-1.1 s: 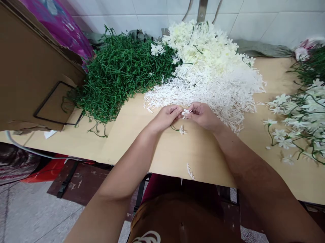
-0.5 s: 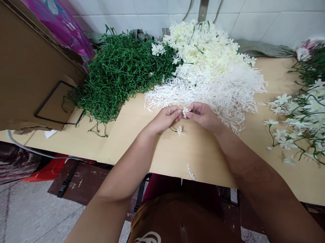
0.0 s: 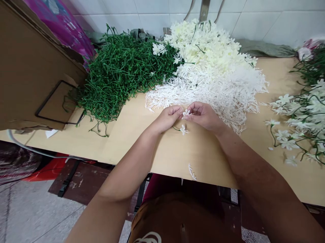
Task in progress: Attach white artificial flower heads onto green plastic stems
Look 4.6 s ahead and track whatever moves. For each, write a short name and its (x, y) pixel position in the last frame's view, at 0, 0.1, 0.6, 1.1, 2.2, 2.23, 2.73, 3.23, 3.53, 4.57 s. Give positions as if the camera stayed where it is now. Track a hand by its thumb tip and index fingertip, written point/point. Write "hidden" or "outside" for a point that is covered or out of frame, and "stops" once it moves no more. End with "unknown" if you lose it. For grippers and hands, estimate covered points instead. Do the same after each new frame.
green stem with white flower: (177, 128) (177, 128) (179, 127) (180, 126) (183, 125) (183, 125) (183, 127) (183, 126) (184, 126) hidden
white flower head: (186, 113) (186, 113) (185, 112) (185, 112) (192, 108) (192, 108) (191, 109) (187, 113) (185, 112) hidden
left hand: (188, 109)/(179, 118) (188, 109)/(179, 118) (190, 107)/(181, 116) (191, 109)/(180, 117) (191, 104)/(186, 117) (191, 104)/(186, 117) (194, 106)/(184, 116) (194, 110)/(183, 117) (193, 110)/(183, 116) (193, 117)/(193, 123)
right hand: (182, 121)/(188, 114) (182, 120)/(188, 113) (181, 113)/(188, 113) (181, 112)/(188, 114) (191, 108)/(194, 111) (192, 108)/(194, 111) (190, 111)/(191, 110) (184, 115)/(188, 113) (180, 113)/(187, 112) (310, 113)/(299, 109)

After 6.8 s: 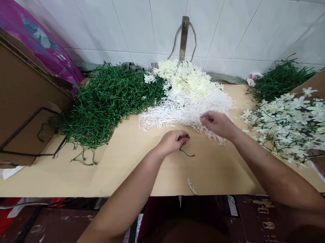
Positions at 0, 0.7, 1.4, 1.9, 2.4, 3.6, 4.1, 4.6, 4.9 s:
forked green plastic stem: (184, 148) (180, 145) (179, 145) (178, 144) (176, 139) (168, 140) stops
white flower head: hidden hidden hidden hidden (200, 103) (181, 127) (179, 126) (180, 126) (183, 125)
left hand: (186, 138)/(187, 141) (185, 134)/(184, 140) (185, 134)/(183, 139) (184, 133)/(183, 139) (181, 125)/(181, 125) (179, 126)/(177, 130) (178, 127)/(178, 130) (182, 126)/(178, 130) (183, 126)/(178, 126)

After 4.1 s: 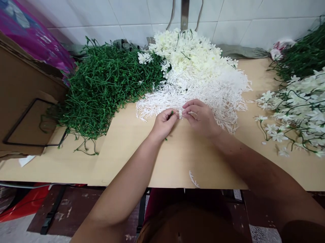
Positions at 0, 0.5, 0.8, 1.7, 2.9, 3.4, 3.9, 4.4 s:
forked green plastic stem: (167, 134) (165, 134) (166, 133) (169, 133) (173, 136) (171, 138) (169, 144) (171, 138)
white flower head: (180, 113) (180, 114) (183, 113) (185, 115) (182, 116) (183, 120) (183, 124) (185, 118)
left hand: (179, 114)/(178, 118) (183, 114)/(179, 118) (184, 113)/(179, 113) (178, 118)/(183, 120) (183, 118)/(178, 126) (186, 121)/(180, 127) (188, 125)/(185, 133) (185, 120)/(179, 126)
right hand: (184, 113)/(184, 116) (178, 116)/(182, 116) (182, 112)/(187, 113) (185, 111)/(188, 111) (178, 120)/(186, 117) (181, 122)/(186, 120) (182, 130)/(185, 124) (185, 120)/(185, 119)

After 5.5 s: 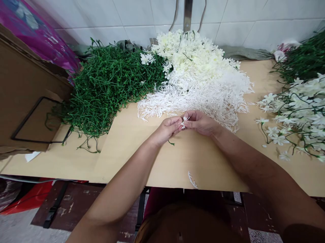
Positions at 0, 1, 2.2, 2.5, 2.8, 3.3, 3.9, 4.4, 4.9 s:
forked green plastic stem: (171, 138) (180, 132) stops
white flower head: (183, 123) (199, 128) (199, 128) (199, 128) (199, 128) (199, 128) (199, 128) (199, 128) hidden
white flower head: hidden hidden (194, 85) (176, 107) (179, 113) (180, 113) (180, 114) (182, 114) (183, 115)
left hand: (189, 122)/(180, 128) (186, 119)/(183, 129) (179, 112)/(180, 118) (183, 109)/(178, 110) (183, 110)/(176, 113) (181, 111)/(177, 116) (183, 112)/(179, 115) (183, 113)/(182, 115) (186, 115)/(184, 113)
right hand: (185, 124)/(185, 123) (205, 125)/(205, 122) (190, 81)/(199, 79) (177, 110)/(179, 105) (184, 105)/(183, 105) (186, 83)/(181, 81) (201, 89)/(201, 89) (184, 111)/(186, 112) (184, 115)/(186, 116)

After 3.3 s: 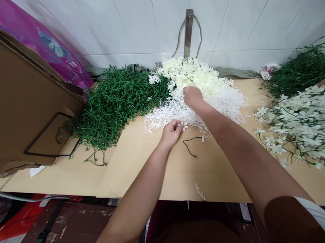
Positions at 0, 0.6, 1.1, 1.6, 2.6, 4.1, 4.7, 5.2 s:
left hand: (186, 124)/(182, 127) (187, 124)/(184, 127) (187, 125)/(186, 127) (191, 127)/(188, 125) (189, 127)/(188, 122) (192, 127)/(188, 121) (192, 127)/(185, 126) (191, 126)/(184, 128)
right hand: (187, 98)/(183, 97) (202, 104)/(202, 104) (189, 124)/(191, 125) (188, 127)/(191, 128) (189, 128)/(190, 130) (189, 128)/(190, 129) (187, 126)/(193, 125) (186, 129)/(191, 124)

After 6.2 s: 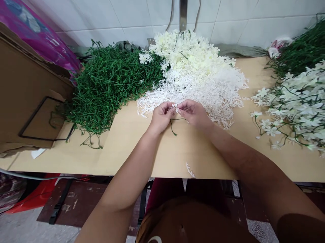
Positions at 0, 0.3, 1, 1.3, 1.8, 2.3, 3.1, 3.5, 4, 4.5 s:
white flower head: (176, 107) (177, 111) (175, 112) (176, 113) (176, 113) (172, 111) (176, 114) (178, 114) (180, 116) (181, 109)
left hand: (179, 108)/(175, 107) (177, 111)/(175, 109) (177, 111)/(172, 108) (178, 111)/(174, 110) (177, 111)/(175, 111) (174, 110)/(170, 110) (180, 113)/(173, 114) (181, 114)/(176, 115) (181, 113)/(177, 116) (187, 116)/(179, 115)
right hand: (174, 111)/(178, 110) (172, 116)/(179, 109) (176, 113)/(179, 113) (178, 113)/(180, 114) (179, 113)/(180, 115) (179, 109)/(179, 112) (179, 115)/(179, 118) (182, 118)/(184, 120) (184, 116)/(186, 118) (184, 112)/(186, 114)

